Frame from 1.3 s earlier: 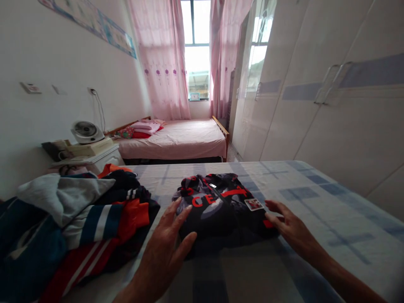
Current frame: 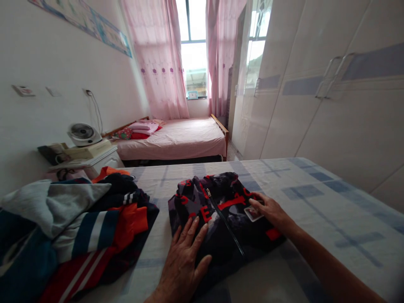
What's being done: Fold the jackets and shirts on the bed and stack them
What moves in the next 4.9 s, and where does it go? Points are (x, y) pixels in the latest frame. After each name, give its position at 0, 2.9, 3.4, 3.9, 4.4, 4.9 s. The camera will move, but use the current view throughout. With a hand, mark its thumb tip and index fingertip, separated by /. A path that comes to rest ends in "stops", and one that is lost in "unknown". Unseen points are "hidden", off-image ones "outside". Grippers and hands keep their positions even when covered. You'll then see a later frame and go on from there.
black jacket with red lettering: (222, 221) (311, 268) stops
teal jacket with gray sleeves: (44, 231) (44, 231) outside (203, 242) (202, 253) (198, 252)
left hand: (205, 253)/(207, 225) (83, 224)/(91, 205) outside (241, 280)/(239, 277) (185, 235)/(184, 229) (183, 234)/(183, 233)

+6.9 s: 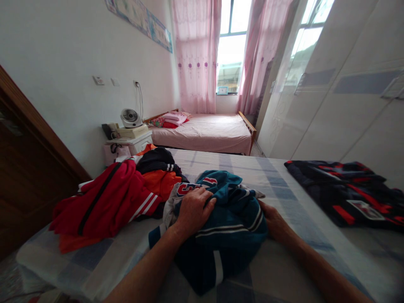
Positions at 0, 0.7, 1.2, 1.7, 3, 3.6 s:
teal jacket with gray sleeves: (216, 226) (215, 225) (239, 192) (233, 219) hidden (258, 215)
left hand: (215, 199)/(214, 199) (211, 192)/(213, 195) (169, 134)/(172, 139) (206, 190)/(206, 191) (215, 128)/(209, 118) (217, 204)/(220, 202)
right hand: (251, 212)/(244, 203) (251, 209)/(247, 208) (299, 151)/(292, 152) (262, 196)/(260, 183) unknown

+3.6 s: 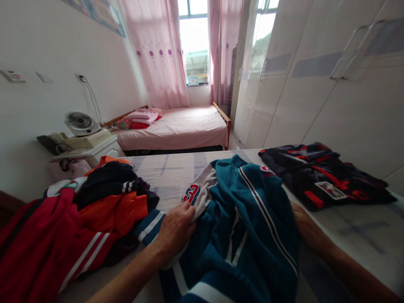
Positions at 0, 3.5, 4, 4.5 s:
teal jacket with gray sleeves: (237, 227) (236, 248) (242, 245) (217, 140)
left hand: (192, 220)/(195, 216) (159, 239)/(159, 223) (163, 205)/(162, 208) (115, 154)/(127, 146)
right hand: (279, 203)/(266, 202) (291, 198)/(291, 201) (303, 198)/(297, 200) (347, 135)/(336, 132)

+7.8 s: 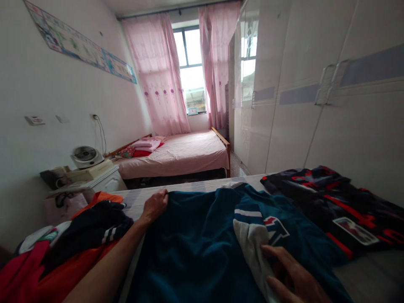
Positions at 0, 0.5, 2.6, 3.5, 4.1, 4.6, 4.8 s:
teal jacket with gray sleeves: (218, 246) (220, 243) (210, 288) (228, 251) (223, 286) (222, 289) outside
left hand: (168, 196)/(169, 197) (197, 223)/(198, 209) outside (110, 265)/(122, 243) outside/(127, 302) outside/(148, 284) (128, 302)/(133, 290)
right hand: (271, 275)/(261, 249) (273, 276)/(261, 251) outside (378, 229)/(347, 220) outside/(367, 295) outside outside

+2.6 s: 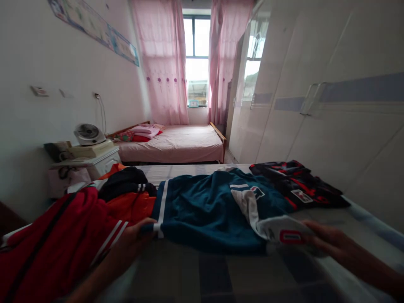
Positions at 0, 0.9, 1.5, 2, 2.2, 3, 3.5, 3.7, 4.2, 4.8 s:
teal jacket with gray sleeves: (215, 210) (227, 192) (219, 217) (219, 218) (219, 219) (218, 214) (216, 210) (219, 209) (214, 214) (218, 212)
left hand: (157, 228)/(161, 225) (158, 193)/(158, 187) (155, 233)/(157, 225) (173, 222)/(170, 217) (164, 217)/(162, 217) (185, 239)/(193, 221) stops
right hand: (301, 231)/(293, 232) (305, 182)/(295, 183) (295, 222)/(298, 223) (306, 233)/(312, 231) (313, 217)/(311, 218) (259, 207)/(258, 201) (277, 163)/(271, 166) (285, 159)/(280, 161) (261, 195)/(251, 185) (271, 154)/(264, 156)

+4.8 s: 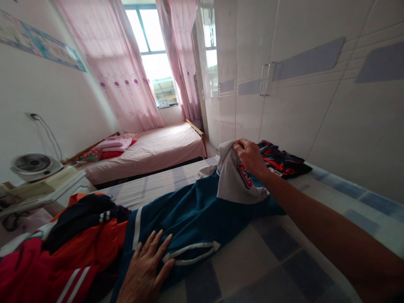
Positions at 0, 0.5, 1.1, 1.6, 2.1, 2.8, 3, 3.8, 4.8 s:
teal jacket with gray sleeves: (196, 217) (194, 215) (199, 215) (197, 219) (196, 219) (197, 221) (196, 221) (196, 222) (203, 253)
left hand: (170, 258)/(172, 235) (171, 232)/(174, 218) (210, 209)/(208, 202) (139, 249)/(139, 243) (159, 214)/(163, 204) (147, 250)/(154, 237) (148, 258)/(156, 239) (137, 301)/(150, 268) (110, 297)/(121, 266)
right hand: (235, 143)/(230, 146) (256, 207)/(244, 202) (262, 202)/(257, 201) (260, 202)/(257, 200) (259, 203)/(256, 200) (259, 204)/(256, 200) (260, 205)/(257, 201) (268, 216)/(259, 194) (305, 218)/(290, 197)

